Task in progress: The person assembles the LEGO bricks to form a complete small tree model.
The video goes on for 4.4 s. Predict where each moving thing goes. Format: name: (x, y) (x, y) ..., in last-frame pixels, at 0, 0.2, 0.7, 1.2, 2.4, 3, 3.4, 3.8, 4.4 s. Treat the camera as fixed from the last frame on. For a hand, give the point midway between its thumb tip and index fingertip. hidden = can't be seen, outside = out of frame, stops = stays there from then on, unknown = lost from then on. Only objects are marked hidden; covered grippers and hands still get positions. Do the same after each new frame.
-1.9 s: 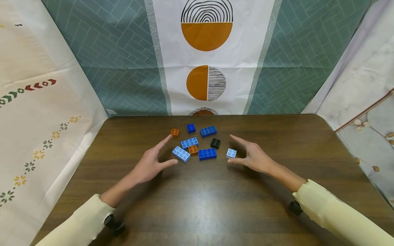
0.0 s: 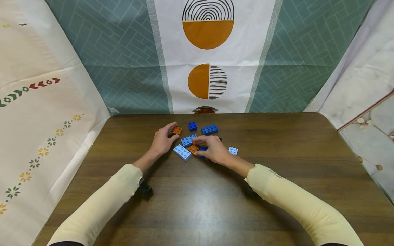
orange 2x2 brick: (177, 131) (177, 131) (178, 131) (175, 127) (197, 154) (203, 164) (208, 167) (211, 169) (212, 170)
orange 2x2 brick: (193, 149) (193, 148) (192, 147) (194, 147) (212, 173) (212, 173) (213, 175) stops
left hand: (176, 129) (176, 129) (176, 129) (173, 125) (195, 154) (202, 164) (207, 168) (210, 170) (211, 171)
right hand: (191, 147) (190, 147) (190, 147) (192, 146) (210, 173) stops

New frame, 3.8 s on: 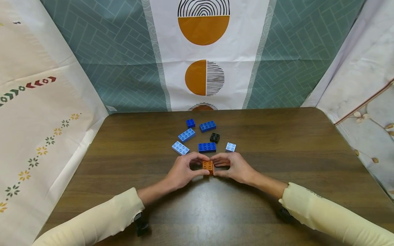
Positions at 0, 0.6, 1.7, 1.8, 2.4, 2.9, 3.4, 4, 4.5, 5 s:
right hand: (209, 168) (209, 168) (209, 166) (209, 166) (210, 167) (210, 167) (210, 158) (216, 133) (214, 136) (215, 137)

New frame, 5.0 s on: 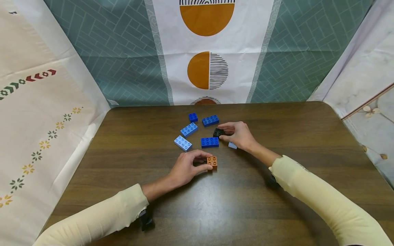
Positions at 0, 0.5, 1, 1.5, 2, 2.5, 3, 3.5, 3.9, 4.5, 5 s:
black 2x2 brick: (219, 133) (220, 135) (216, 151) (213, 159) stops
right hand: (218, 132) (219, 135) (216, 152) (213, 158) stops

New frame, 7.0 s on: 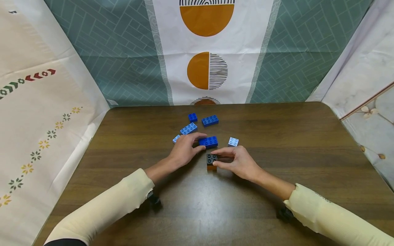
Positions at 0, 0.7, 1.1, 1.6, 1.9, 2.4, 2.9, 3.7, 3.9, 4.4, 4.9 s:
dark blue 2x4 brick: (208, 142) (202, 146) (202, 153) (202, 157) stops
left hand: (205, 142) (197, 147) (197, 155) (198, 158) (198, 158) (199, 158) (202, 157) stops
right hand: (211, 159) (211, 159) (211, 159) (211, 159) (208, 157) (207, 157) (207, 157) (208, 153) (209, 141) (211, 120) (210, 118)

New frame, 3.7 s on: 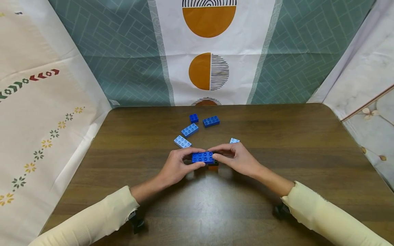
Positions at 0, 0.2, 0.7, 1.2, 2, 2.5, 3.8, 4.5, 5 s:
medium blue 2x4 brick: (211, 121) (211, 121) (211, 121) (212, 121) (210, 122) (210, 123) (225, 152) (226, 157) (226, 157)
left hand: (203, 158) (203, 158) (203, 158) (203, 158) (203, 158) (203, 158) (204, 158) (206, 158) (215, 156)
right hand: (209, 153) (211, 141) (213, 121) (211, 118) (212, 120) (212, 121) (227, 152) (227, 156) (227, 157)

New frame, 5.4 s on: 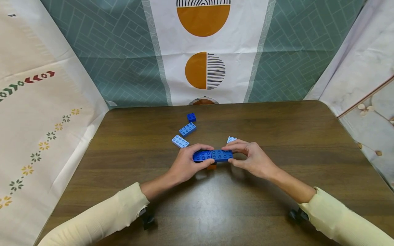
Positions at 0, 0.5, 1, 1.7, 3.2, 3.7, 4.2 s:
left hand: (212, 155) (212, 156) (207, 154) (206, 157) (184, 137) (175, 137) (178, 139)
right hand: (224, 156) (218, 156) (214, 155) (208, 156) stops

